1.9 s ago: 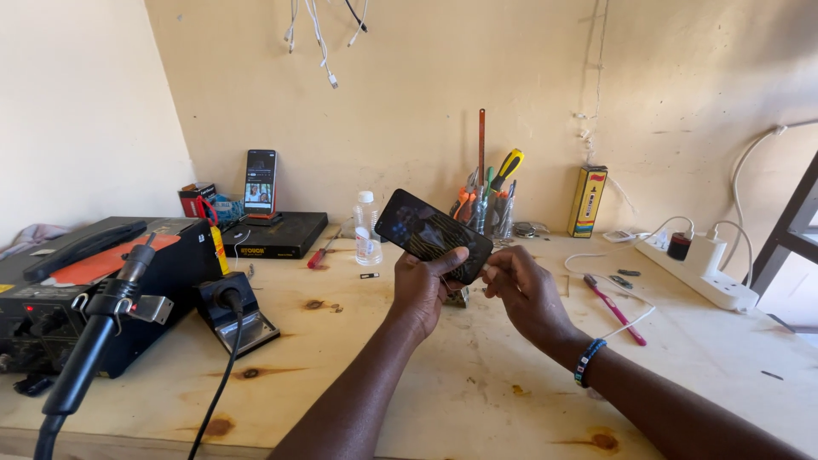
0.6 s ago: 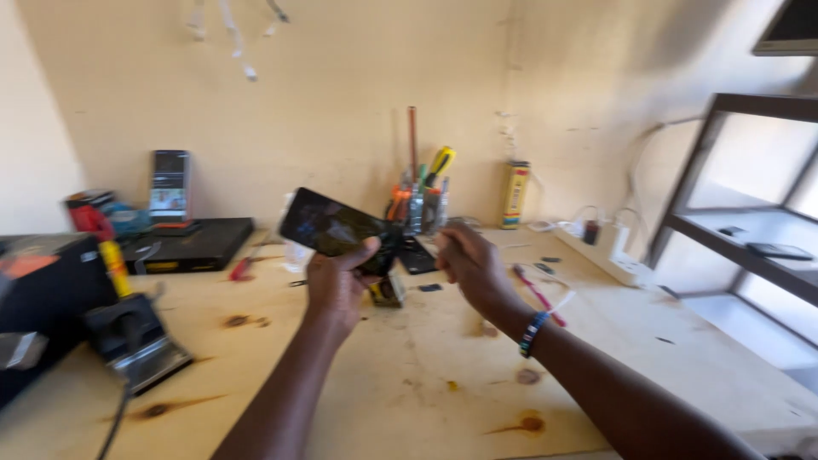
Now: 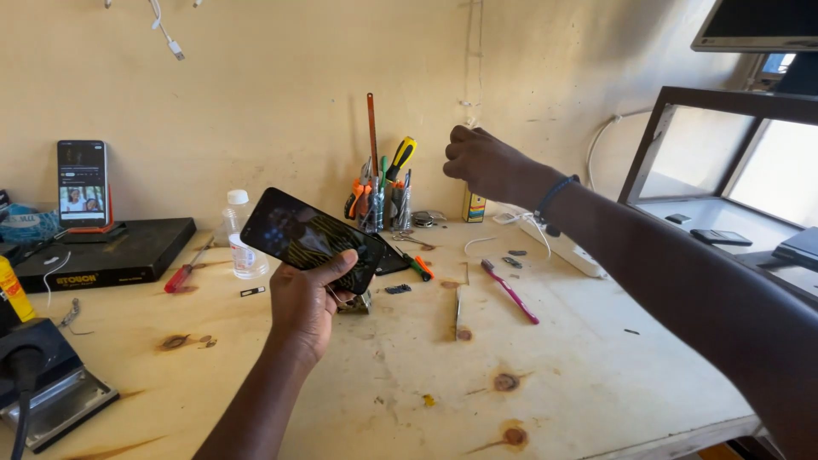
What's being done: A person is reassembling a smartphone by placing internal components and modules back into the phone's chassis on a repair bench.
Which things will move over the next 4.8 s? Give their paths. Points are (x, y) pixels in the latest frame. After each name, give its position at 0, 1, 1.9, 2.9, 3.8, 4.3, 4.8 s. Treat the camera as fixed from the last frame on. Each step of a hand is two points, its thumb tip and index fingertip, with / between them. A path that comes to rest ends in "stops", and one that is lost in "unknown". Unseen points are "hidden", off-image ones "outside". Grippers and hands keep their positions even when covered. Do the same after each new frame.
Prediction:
black smartphone with open back: (313, 240) (317, 248) (318, 249) (315, 251) (312, 245) (295, 277) (314, 275)
white charging cable: (537, 230) (477, 232) (474, 216) (486, 239) stops
left hand: (360, 250)/(333, 245) (357, 265)/(345, 252) (357, 266)/(343, 251) (357, 269)/(345, 254) (353, 254)/(323, 238) (266, 222)/(308, 239) (285, 222)/(338, 231)
right hand: (464, 168)/(459, 176) (501, 210)/(481, 213) (500, 206)/(493, 204) (514, 248)/(493, 233) (365, 288)/(358, 273) (342, 321)/(335, 309) (356, 311)/(353, 317)

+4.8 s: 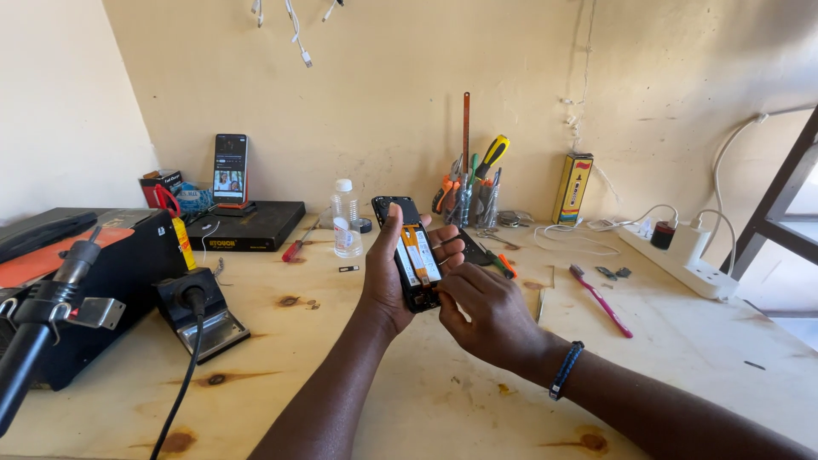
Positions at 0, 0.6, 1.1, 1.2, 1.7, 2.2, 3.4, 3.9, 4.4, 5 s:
black smartphone with open back: (409, 253) (417, 258) (416, 258) (416, 258) (417, 259) (418, 259) (424, 255) (426, 256) (426, 255) (417, 253)
left hand: (390, 206)/(431, 218) (403, 211)/(430, 227) (403, 211)/(430, 228) (404, 210)/(429, 228) (403, 212)/(429, 229) (404, 213)/(430, 229) (409, 212)/(451, 213) (411, 211)/(456, 212) (413, 212)/(458, 213) (409, 211)/(447, 209)
right hand: (443, 287)/(440, 291) (446, 293)/(445, 303) (443, 296)/(442, 303) (443, 296)/(444, 305) (447, 296)/(450, 310) (449, 294)/(449, 308) (450, 279)/(456, 276) stops

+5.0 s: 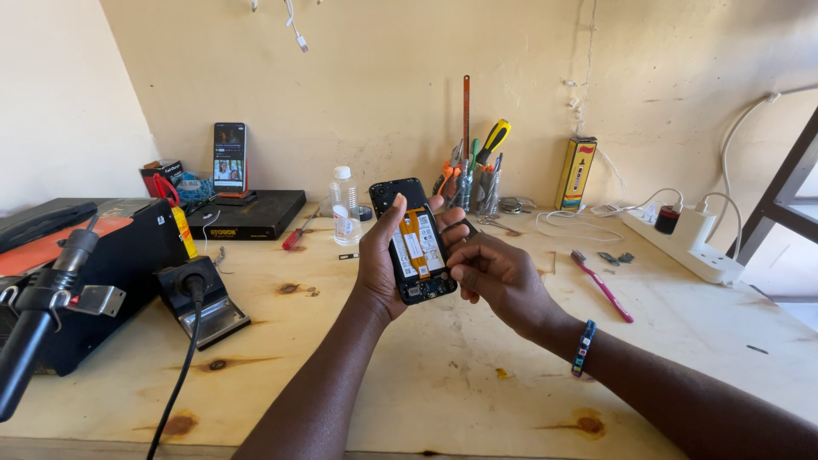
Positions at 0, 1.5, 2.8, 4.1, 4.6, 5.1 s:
black smartphone with open back: (413, 241) (410, 241) (411, 242) (402, 236) (401, 232) (397, 230)
small black circuit board: (429, 286) (426, 283) (427, 281) (436, 270) (454, 276) (446, 296)
left hand: (403, 198)/(443, 197) (399, 197)/(433, 202) (399, 198)/(431, 203) (385, 195)/(420, 198) (383, 189)/(424, 189) (376, 189)/(416, 187)
right hand: (453, 272)/(451, 268) (438, 287)/(433, 288) (438, 288)/(435, 287) (474, 254)/(473, 251) (460, 268)/(453, 257) (449, 289)/(443, 282)

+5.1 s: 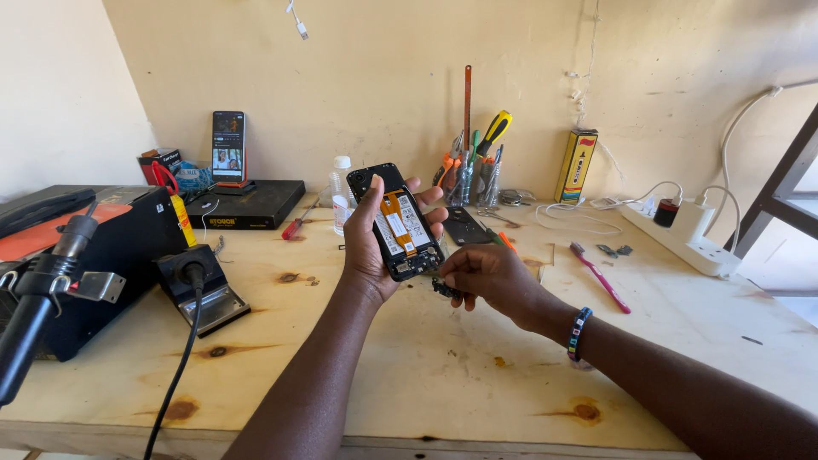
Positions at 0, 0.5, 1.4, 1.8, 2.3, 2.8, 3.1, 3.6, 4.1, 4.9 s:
black smartphone with open back: (397, 222) (395, 221) (400, 228) (426, 233) (441, 190) (461, 209) (453, 216) stops
small black circuit board: (446, 289) (444, 292) (441, 324) stops
small yellow metal holder: hidden hidden hidden hidden (437, 262) (437, 262) (437, 262) (437, 262) (433, 253) (385, 228)
left hand: (377, 181)/(417, 179) (372, 179)/(412, 180) (378, 190)/(412, 198) (406, 193)/(427, 204) (453, 155)/(446, 161) (402, 196)/(416, 218) (397, 205)/(398, 205) (395, 213)/(395, 206) (450, 251)/(425, 225) (395, 231)/(379, 209)
right hand: (449, 282)/(443, 274) (447, 286)/(440, 278) (458, 270)/(444, 271) (434, 265)/(442, 228) (442, 232)/(444, 169) (480, 226)/(461, 195) (471, 226)/(446, 204) (470, 232)/(447, 209) (500, 229)/(487, 228) (503, 256)/(499, 256)

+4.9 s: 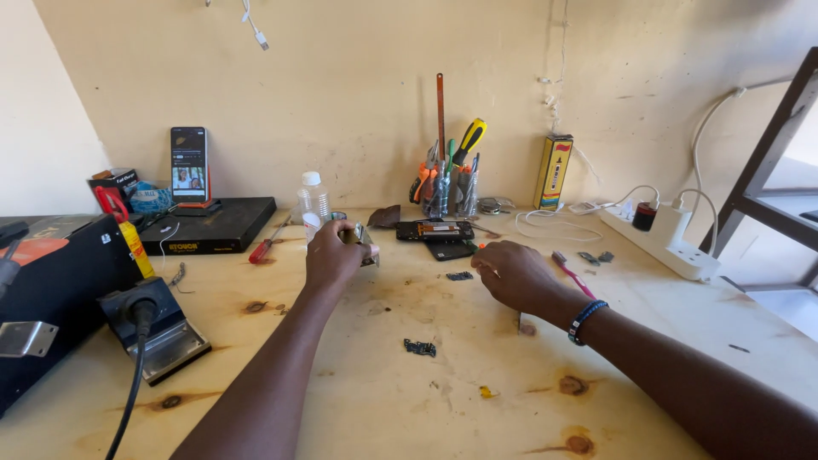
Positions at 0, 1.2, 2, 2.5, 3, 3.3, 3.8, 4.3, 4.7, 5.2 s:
small blue circuit board: (459, 276) (437, 276) (434, 271) (437, 272) (436, 280) (440, 272) stops
small yellow metal holder: (359, 244) (382, 233) stops
left hand: (369, 247)/(352, 224) (418, 294)/(427, 257) (425, 281)/(430, 258) (434, 284)/(433, 259) (431, 287)/(431, 265) (440, 297)/(440, 261) (439, 285)/(440, 258) stops
right hand: (484, 268)/(479, 268) (447, 288)/(443, 270) (445, 290)/(441, 264) (445, 288)/(444, 266) (448, 282)/(449, 273) (452, 277)/(453, 267) (452, 277)/(450, 263) stops

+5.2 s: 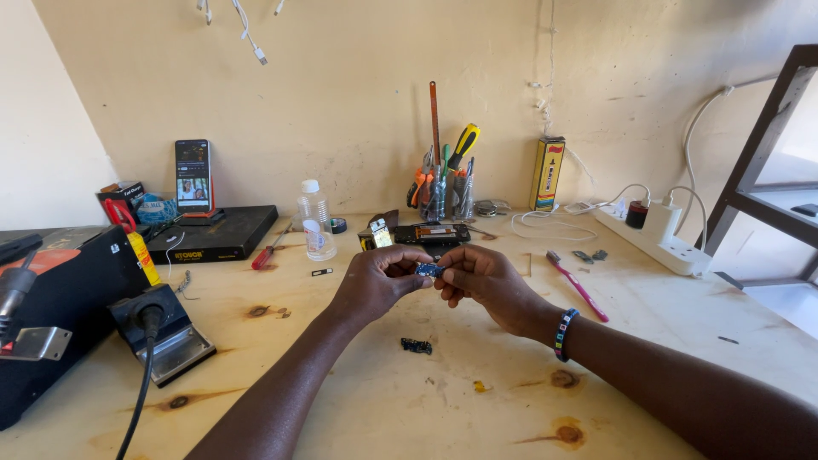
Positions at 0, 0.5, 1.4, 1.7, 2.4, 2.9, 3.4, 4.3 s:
right hand: (446, 275)/(437, 265) (447, 275)/(437, 266) (447, 272)/(438, 267) (447, 264)/(436, 269) (449, 257)/(439, 271) (449, 256)/(438, 270) (449, 257)/(439, 271) (437, 270)/(434, 285)

